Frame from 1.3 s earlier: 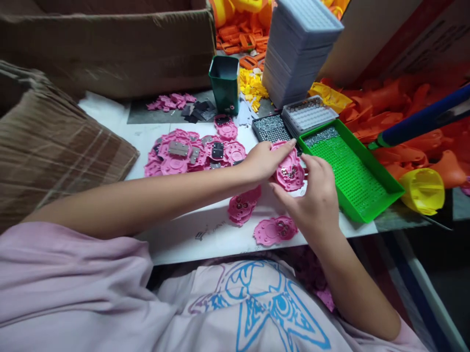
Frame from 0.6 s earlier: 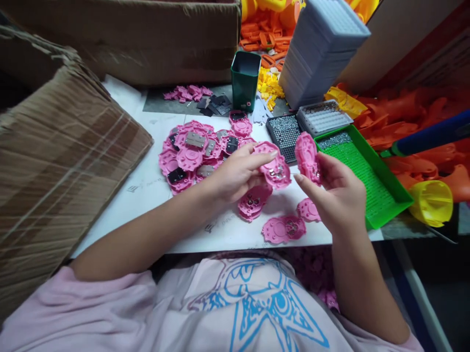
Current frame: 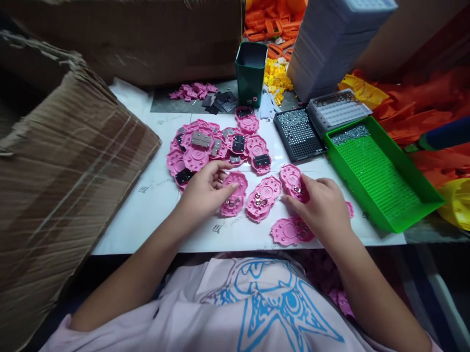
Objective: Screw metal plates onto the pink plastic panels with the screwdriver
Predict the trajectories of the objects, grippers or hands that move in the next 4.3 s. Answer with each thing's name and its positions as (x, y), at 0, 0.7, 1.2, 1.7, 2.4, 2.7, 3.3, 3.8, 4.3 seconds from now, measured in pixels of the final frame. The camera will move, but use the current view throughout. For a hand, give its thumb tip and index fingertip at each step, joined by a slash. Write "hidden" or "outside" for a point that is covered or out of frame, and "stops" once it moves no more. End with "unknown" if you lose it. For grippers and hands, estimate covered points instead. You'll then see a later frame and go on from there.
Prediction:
pink plastic panel: (234, 194) (238, 197) (244, 196) stops
pink plastic panel: (294, 183) (321, 174) (317, 176) stops
pink plastic panel: (263, 198) (263, 198) (265, 197) (238, 252) (246, 230) (248, 230) (256, 229) stops
pink plastic panel: (292, 231) (292, 231) (292, 231) (292, 231) (292, 231) (292, 231) (282, 218) (285, 211) (292, 215)
left hand: (238, 183)/(232, 169) (241, 186)/(238, 171) (265, 212)/(259, 185) (233, 267)/(231, 245) (243, 244)/(239, 228) (249, 245)/(242, 219) (271, 240)/(265, 201) (272, 237)/(270, 201) (269, 234)/(272, 201)
right hand: (283, 197)/(298, 179) (309, 188)/(324, 171) (307, 190)/(323, 170) (336, 194)/(356, 173) (357, 218)/(373, 201) (332, 233)/(344, 217) (276, 231)/(281, 215) (280, 224)/(282, 207) (377, 213)/(404, 195)

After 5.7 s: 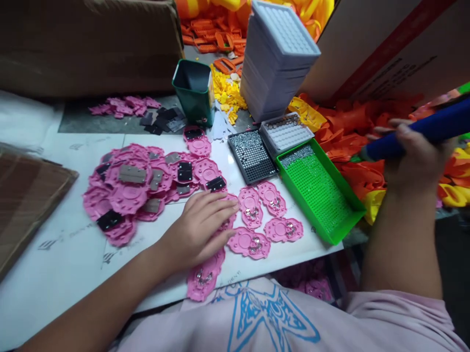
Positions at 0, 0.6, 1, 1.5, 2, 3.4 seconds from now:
blue electric screwdriver: (419, 133) (365, 144) (337, 176) (363, 171) (377, 154) (350, 167)
left hand: (232, 228)/(239, 212) (218, 224)/(224, 217) (198, 211)/(205, 203) (141, 124)/(132, 124) (142, 127)/(137, 126) (213, 212)/(213, 202)
right hand: (398, 127)/(423, 108) (421, 153)/(329, 106) (356, 185)/(339, 142) (349, 184)/(332, 130) (343, 170)/(329, 125) (345, 175)/(324, 128)

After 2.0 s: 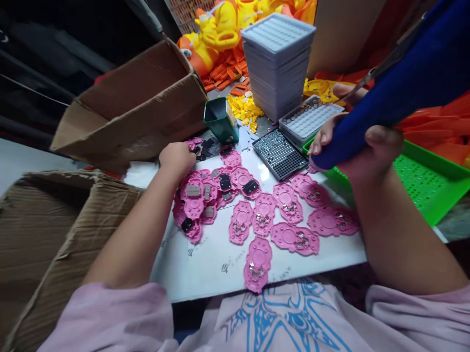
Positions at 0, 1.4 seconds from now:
blue electric screwdriver: (393, 93) (347, 134)
left hand: (194, 158)/(190, 158) (249, 209)/(248, 201)
right hand: (361, 129)/(333, 90) (361, 132)/(326, 96)

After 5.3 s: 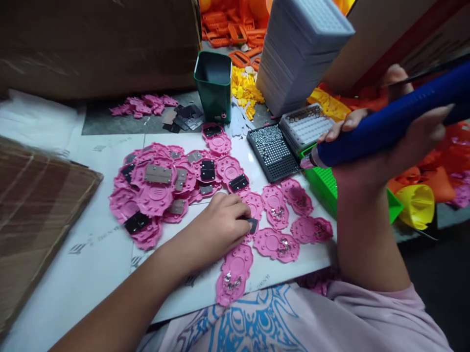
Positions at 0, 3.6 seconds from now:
blue electric screwdriver: (393, 122) (355, 107)
right hand: (434, 95)/(388, 71) (385, 92)/(323, 82)

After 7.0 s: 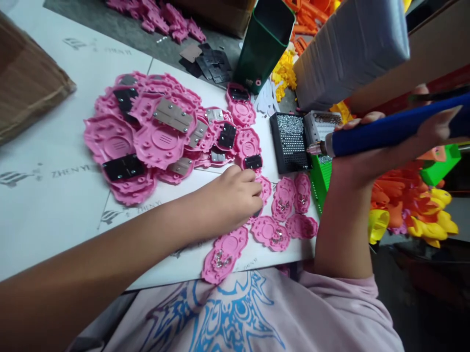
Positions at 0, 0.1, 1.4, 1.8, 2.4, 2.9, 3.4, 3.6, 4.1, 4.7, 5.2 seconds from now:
blue electric screwdriver: (397, 129) (395, 128) (343, 213) (334, 216) (332, 214) (330, 213) (326, 215) (331, 219) (337, 225) stops
left hand: (249, 207)/(249, 211) (250, 206)/(250, 211) (248, 203)/(267, 190) (249, 202)/(266, 195) (251, 202)/(259, 202) (251, 202)/(258, 203) (251, 201)/(254, 206) (249, 203)/(252, 209) (247, 206)/(248, 213) stops
right hand: (441, 122)/(419, 95) (431, 119)/(408, 100) (375, 204)/(334, 210) (364, 208)/(327, 216) unknown

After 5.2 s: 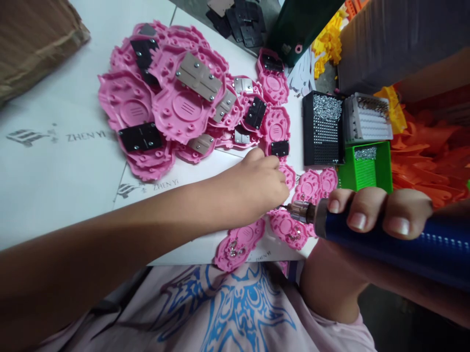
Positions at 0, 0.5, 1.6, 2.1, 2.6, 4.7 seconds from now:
blue electric screwdriver: (400, 235) (401, 239) (386, 232) (440, 198) outside (414, 208)
left hand: (265, 194)/(266, 202) (263, 193)/(265, 202) (271, 189)/(274, 197) (274, 190)/(273, 195) (268, 194)/(274, 195) (268, 192)/(283, 185)
right hand: (446, 249)/(404, 238) (456, 258)/(410, 244) (433, 228)/(384, 227) unknown

